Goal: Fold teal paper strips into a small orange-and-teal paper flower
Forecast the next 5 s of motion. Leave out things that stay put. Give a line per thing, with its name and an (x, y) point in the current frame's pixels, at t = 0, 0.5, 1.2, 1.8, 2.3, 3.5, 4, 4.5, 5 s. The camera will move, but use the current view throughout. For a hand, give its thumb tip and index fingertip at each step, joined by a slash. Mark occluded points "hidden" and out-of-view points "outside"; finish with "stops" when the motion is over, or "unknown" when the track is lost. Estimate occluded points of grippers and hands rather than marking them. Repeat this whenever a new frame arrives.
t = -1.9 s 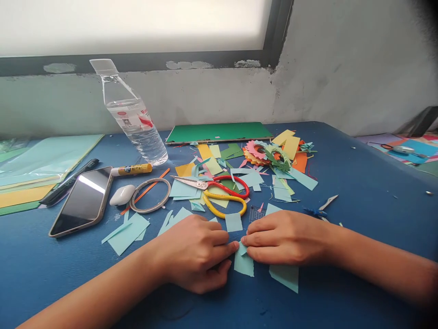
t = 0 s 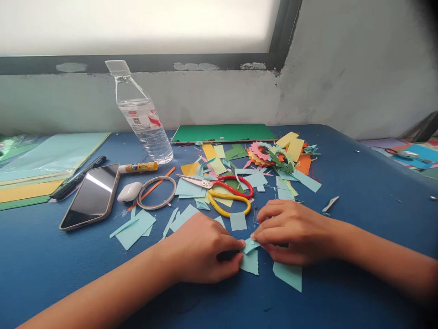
left hand: (239, 256)/(244, 255) (242, 254)/(242, 257) (238, 266)/(246, 260) (235, 270)/(247, 258) (236, 269)/(242, 261) (238, 273)/(247, 255) (237, 271)/(247, 261) (241, 238)/(247, 238) (241, 245)/(250, 245)
right hand: (263, 246)/(259, 250) (254, 243)/(253, 246) (254, 249)/(253, 248) (252, 242)/(255, 244) (252, 242)/(254, 244) (254, 239)/(252, 228) (263, 239)/(255, 233) (255, 244)/(259, 242) (269, 247)/(263, 251)

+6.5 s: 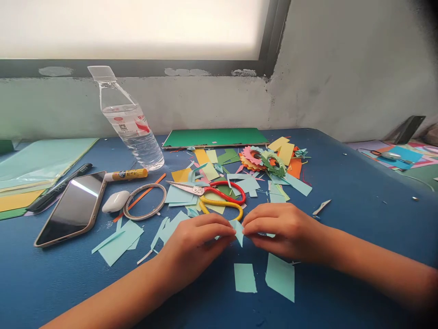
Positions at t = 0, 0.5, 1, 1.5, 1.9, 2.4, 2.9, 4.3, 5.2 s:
small folded teal paper piece: (239, 234) (241, 245) (241, 249) (242, 248) (240, 246) (242, 249) (241, 251) (240, 231) (240, 229)
left hand: (232, 235)/(237, 240) (231, 241)/(238, 248) (230, 247)/(239, 250) (232, 247)/(241, 241) (235, 249)/(239, 243) (233, 247)/(237, 254) (240, 262)/(236, 253) (236, 235)/(243, 234) (243, 233)/(243, 235)
right hand: (251, 235)/(242, 240) (250, 240)/(239, 245) (253, 245)/(246, 250) (251, 245)/(246, 249) (247, 245)/(243, 246) (249, 244)/(247, 257) (252, 255)/(244, 252) (248, 233)/(245, 234) (241, 239)/(247, 220)

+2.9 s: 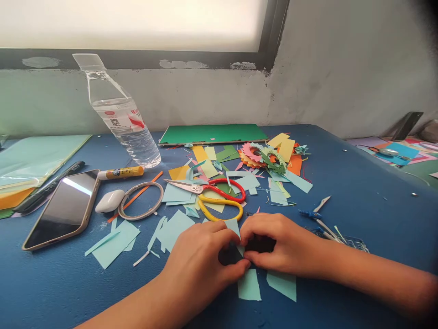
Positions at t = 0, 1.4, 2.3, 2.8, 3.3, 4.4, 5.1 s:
small folded teal paper piece: (242, 251) (241, 231) (240, 229) (244, 234) (240, 228) (240, 233) (241, 233)
left hand: (240, 262)/(237, 253) (236, 235)/(244, 234) (244, 233)/(244, 235) (248, 237)/(251, 241) (244, 228)/(247, 237) (242, 235)/(245, 241) (242, 235)/(249, 242)
right hand: (253, 255)/(245, 252) (250, 233)/(247, 235) (242, 240)/(248, 219) (246, 239)/(253, 225) (240, 242)/(239, 249) (242, 235)/(245, 236) (247, 242)/(253, 252)

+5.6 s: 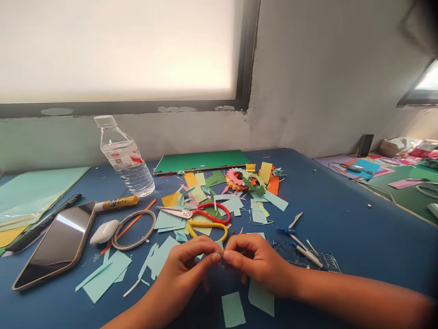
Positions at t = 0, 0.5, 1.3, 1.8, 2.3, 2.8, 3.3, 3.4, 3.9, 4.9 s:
small folded teal paper piece: (222, 256) (222, 250) (222, 250) (218, 247) (218, 253) (224, 262) stops
orange-and-teal paper flower: (276, 171) (276, 171) (276, 171) (275, 168) (279, 170) (236, 261) (239, 271) (239, 272) (242, 288) (240, 272)
left hand: (224, 255)/(229, 263) (228, 254)/(229, 253) (224, 251)/(226, 245) (214, 257)/(224, 256) (212, 257)/(224, 249) (233, 295)/(233, 233) (226, 296)/(248, 251) (228, 298)/(250, 254) outside/(255, 268) (231, 288)/(244, 276)
right hand: (224, 258)/(227, 270) (222, 260)/(224, 266) (229, 240)/(230, 247) (271, 166)/(270, 163) (283, 170)/(281, 162) (244, 280)/(234, 237) (247, 293)/(236, 254) (247, 293)/(236, 256) (254, 309)/(242, 264) (255, 258)/(247, 242)

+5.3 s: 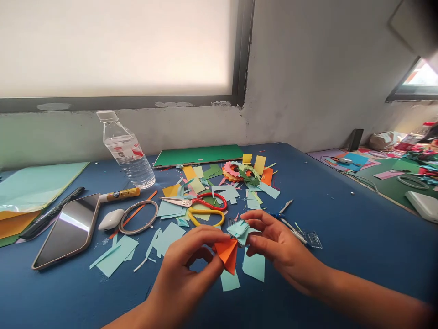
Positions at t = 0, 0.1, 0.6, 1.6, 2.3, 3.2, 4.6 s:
orange-and-teal paper flower: (234, 243) (233, 243) (229, 238) (230, 248) (231, 254) (239, 270) (235, 237)
left hand: (223, 253)/(234, 244) (224, 251)/(232, 242) (228, 236)/(228, 233) (219, 254)/(230, 245) (227, 261)/(227, 263) (220, 266)/(223, 283) (233, 240)/(232, 238)
right hand: (245, 235)/(241, 220) (247, 235)/(242, 221) (247, 229)/(244, 227) (245, 239)/(235, 233) (242, 250)/(231, 244) (266, 271)/(256, 267) (243, 241)/(237, 233)

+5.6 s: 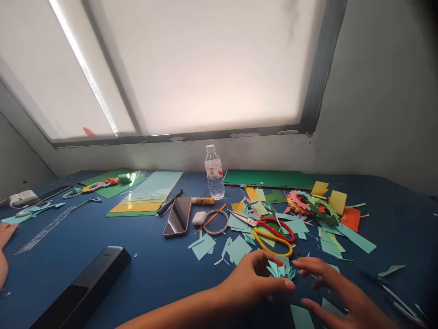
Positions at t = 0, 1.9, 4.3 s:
left hand: (299, 292)/(284, 269) (286, 307)/(276, 258) (220, 218)/(218, 205)

